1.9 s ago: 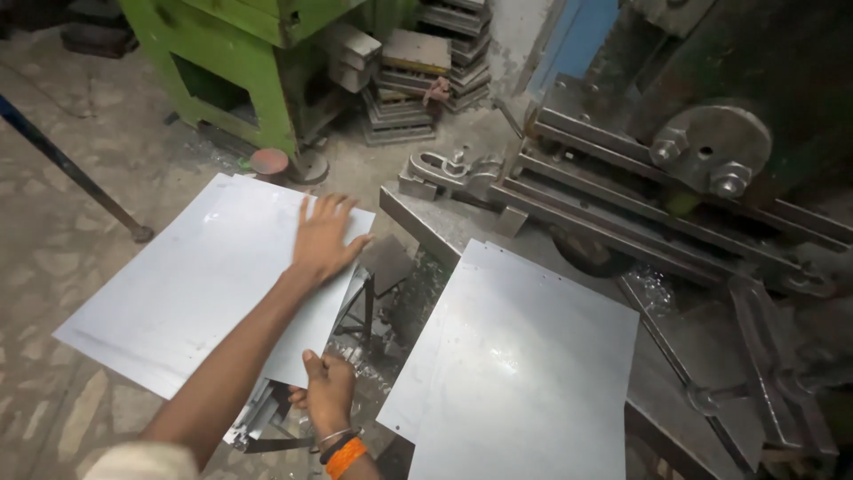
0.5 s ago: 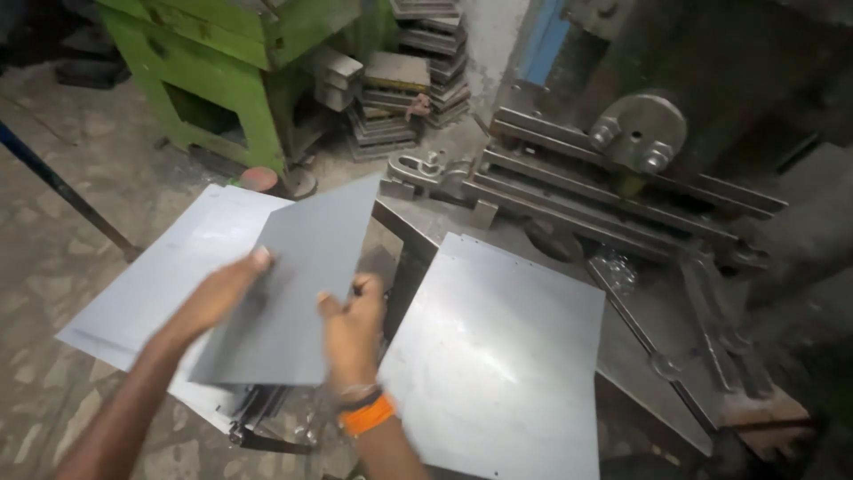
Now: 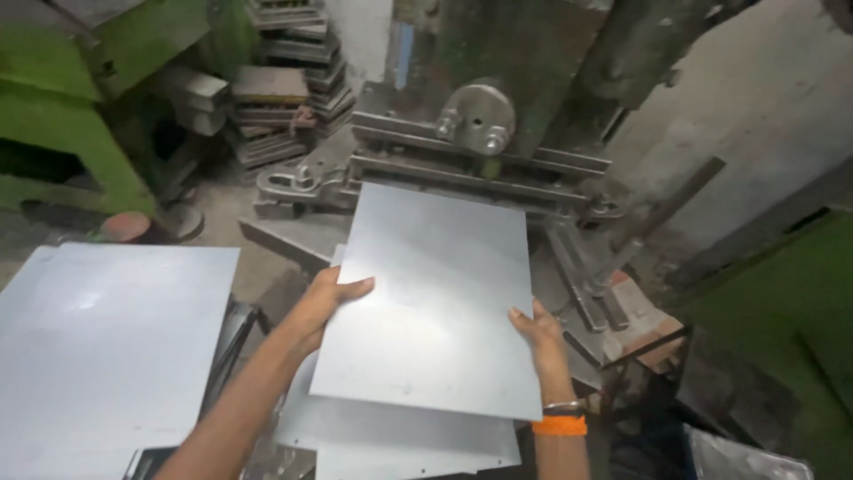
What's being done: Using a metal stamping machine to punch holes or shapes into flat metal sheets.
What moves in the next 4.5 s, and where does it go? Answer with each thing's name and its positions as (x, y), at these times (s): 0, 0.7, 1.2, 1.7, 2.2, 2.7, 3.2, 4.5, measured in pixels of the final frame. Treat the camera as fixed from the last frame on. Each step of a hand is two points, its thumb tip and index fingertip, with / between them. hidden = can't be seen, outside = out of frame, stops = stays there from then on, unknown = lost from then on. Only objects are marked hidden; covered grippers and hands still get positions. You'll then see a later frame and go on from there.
grey metal sheet: (433, 296) (460, 256) (457, 256) (457, 265) (399, 346) (437, 316) (460, 264) (461, 270)
left hand: (374, 285)/(372, 277) (405, 241)/(396, 233) (405, 244)/(396, 238) (409, 243)/(396, 233) (316, 325)/(367, 332) (368, 332)/(361, 298) (399, 246)/(391, 241) (405, 248)/(397, 239)
right hand: (509, 309)/(533, 297) (530, 287)/(529, 267) (531, 287)/(528, 268) (538, 268)/(530, 262) (477, 312)/(475, 268) (529, 325)/(544, 305) (550, 281)/(548, 271) (538, 283)/(539, 274)

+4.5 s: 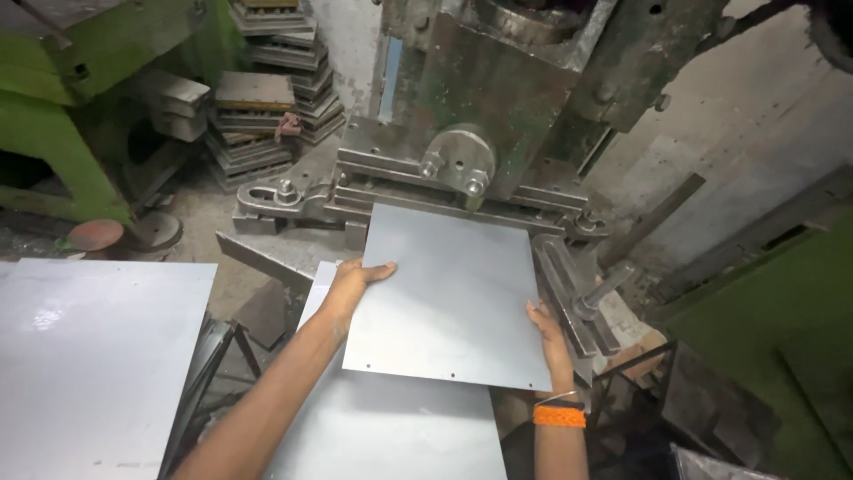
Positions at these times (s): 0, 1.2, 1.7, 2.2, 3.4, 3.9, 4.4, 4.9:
grey metal sheet: (449, 293) (404, 423) stops
grey metal sheet: (91, 367) (46, 393) (66, 374) (14, 405) (454, 286) (457, 288) (448, 290) (447, 291)
left hand: (393, 271)/(384, 261) (169, 358)/(127, 327) (226, 297)/(204, 267) (209, 309)/(196, 283) (392, 265)/(384, 245) (395, 265)/(389, 248) (390, 265)/(386, 250) (396, 261)/(382, 251)
right hand: (526, 307)/(527, 298) (177, 465)/(192, 430) (183, 448)/(190, 440) (138, 455)/(167, 431) (524, 296)/(522, 283) (527, 309)/(519, 293) (525, 311)/(516, 294) (521, 304)/(512, 291)

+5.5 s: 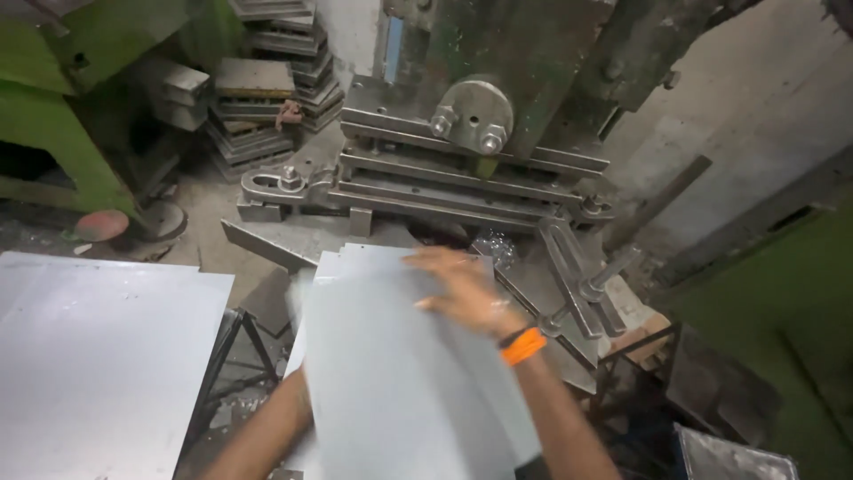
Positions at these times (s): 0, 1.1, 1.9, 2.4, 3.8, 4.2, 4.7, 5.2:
grey metal sheet: (407, 380) (442, 268) (443, 272) (442, 272) (392, 441) stops
grey metal sheet: (104, 371) (104, 371) (104, 371) (104, 371) (407, 314) (442, 279) stops
left hand: (293, 326)/(341, 326) (376, 250)/(371, 237) (375, 248)/(371, 235) (372, 243)/(372, 236) (327, 321)/(338, 280) (378, 270)/(369, 243) stops
right hand: (417, 306)/(406, 262) (531, 276)/(525, 271) (529, 293)/(518, 272) (525, 274)/(525, 265) (498, 347)/(504, 331) (521, 298)/(518, 287) (530, 307)/(521, 292) (528, 304)/(520, 290)

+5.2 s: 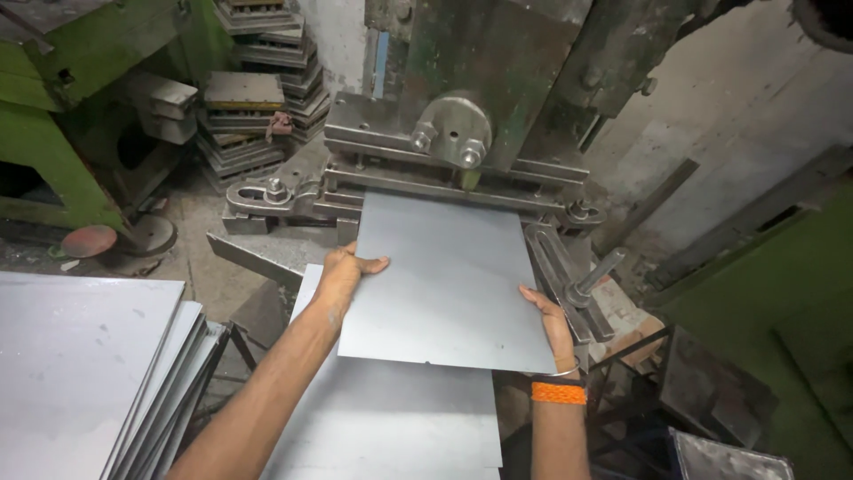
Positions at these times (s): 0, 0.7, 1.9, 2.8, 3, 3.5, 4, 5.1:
grey metal sheet: (444, 280) (442, 284) (457, 297) (447, 292) (445, 294) (436, 299) (438, 445) (438, 445)
grey metal sheet: (67, 376) (67, 376) (67, 376) (67, 376) (67, 376) (67, 376) (67, 376) (277, 365)
left hand: (389, 270)/(378, 243) (376, 263)/(382, 264) (391, 271)/(382, 255) (390, 267)/(378, 253) (393, 268)/(381, 255) (389, 267)/(382, 255) (157, 266)/(129, 234) (229, 341)/(230, 322)
right hand: (527, 301)/(519, 288) (516, 293)/(526, 284) (543, 302)/(539, 290) (536, 315)/(525, 299) (537, 312)/(527, 297) (529, 292)/(542, 286) (391, 352)/(392, 317) (403, 373)/(410, 340)

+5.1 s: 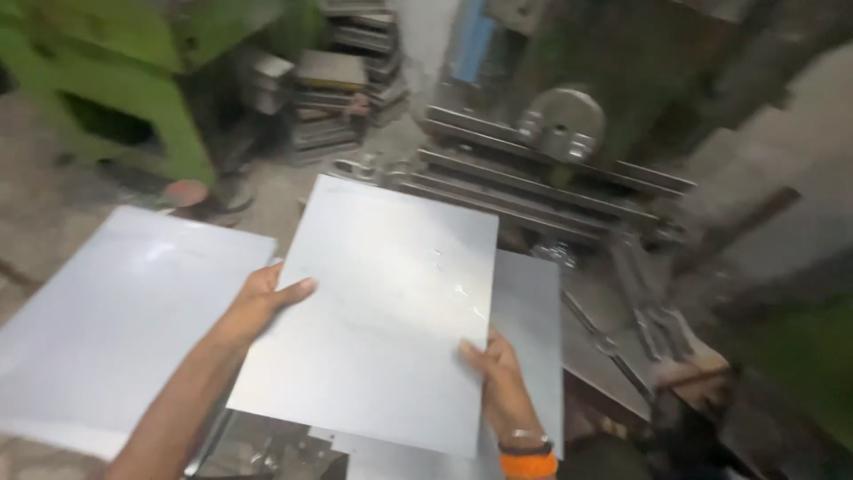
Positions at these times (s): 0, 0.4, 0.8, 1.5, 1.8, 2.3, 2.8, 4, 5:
grey metal sheet: (376, 313) (515, 281) (529, 274) (527, 282) (523, 285) (478, 380) (516, 306) (531, 276) (475, 371)
left hand: (314, 291)/(312, 275) (453, 261)/(448, 245) (469, 259)/(459, 239) (471, 261)/(462, 239) (462, 258)/(459, 246) (408, 321)/(446, 333) (447, 296)/(438, 281) (482, 253)/(465, 236) (434, 326)/(377, 267)
right hand: (464, 351)/(469, 323) (583, 318)/(576, 308) (596, 315)/(591, 298) (601, 304)/(596, 293) (589, 294)/(587, 295) (517, 321)/(513, 274) (608, 343)/(609, 328) (613, 328)/(611, 310) (555, 414)/(606, 390)

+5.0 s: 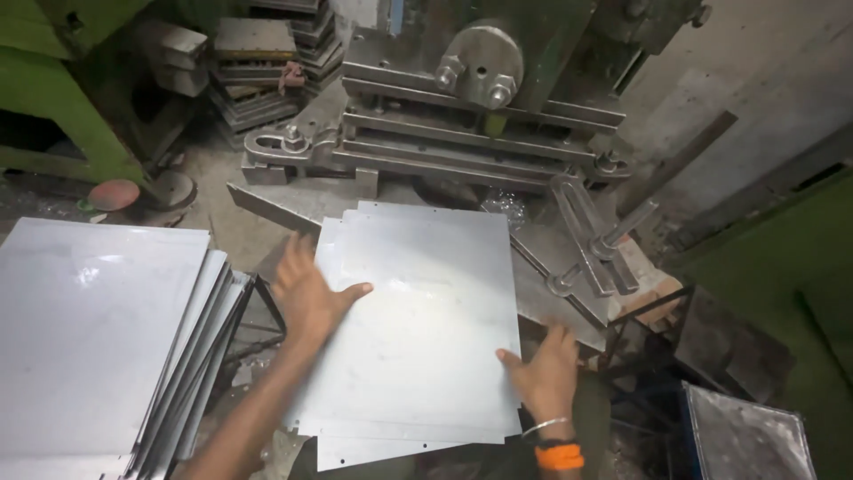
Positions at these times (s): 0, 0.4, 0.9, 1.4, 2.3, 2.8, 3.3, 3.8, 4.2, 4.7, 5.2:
grey metal sheet: (420, 327) (405, 326) (416, 315) (429, 303) stops
grey metal sheet: (87, 333) (87, 333) (87, 333) (87, 333) (24, 321) (30, 324) (40, 330) (167, 303) (423, 247) (477, 195) (471, 207)
stack of punched metal sheets: (413, 336) (405, 334) (410, 322) (426, 310) stops
left hand: (373, 290)/(305, 239) (341, 309)/(335, 299) (357, 293)/(352, 279) (270, 237)/(258, 232) (223, 264)/(198, 236) (231, 233)/(230, 232) (184, 260)/(146, 231) (152, 308)/(121, 289) (351, 265)/(357, 238) (389, 202)/(384, 194) (396, 208)/(391, 204)
right hand: (502, 355)/(547, 325) (495, 362)/(499, 348) (488, 367)/(494, 347) (303, 323)/(318, 281) (205, 367)/(214, 355) (196, 373)/(200, 362) (186, 371)/(204, 352) (270, 318)/(309, 282) (517, 296)/(522, 270) (538, 244)/(537, 234) (546, 251)/(541, 244)

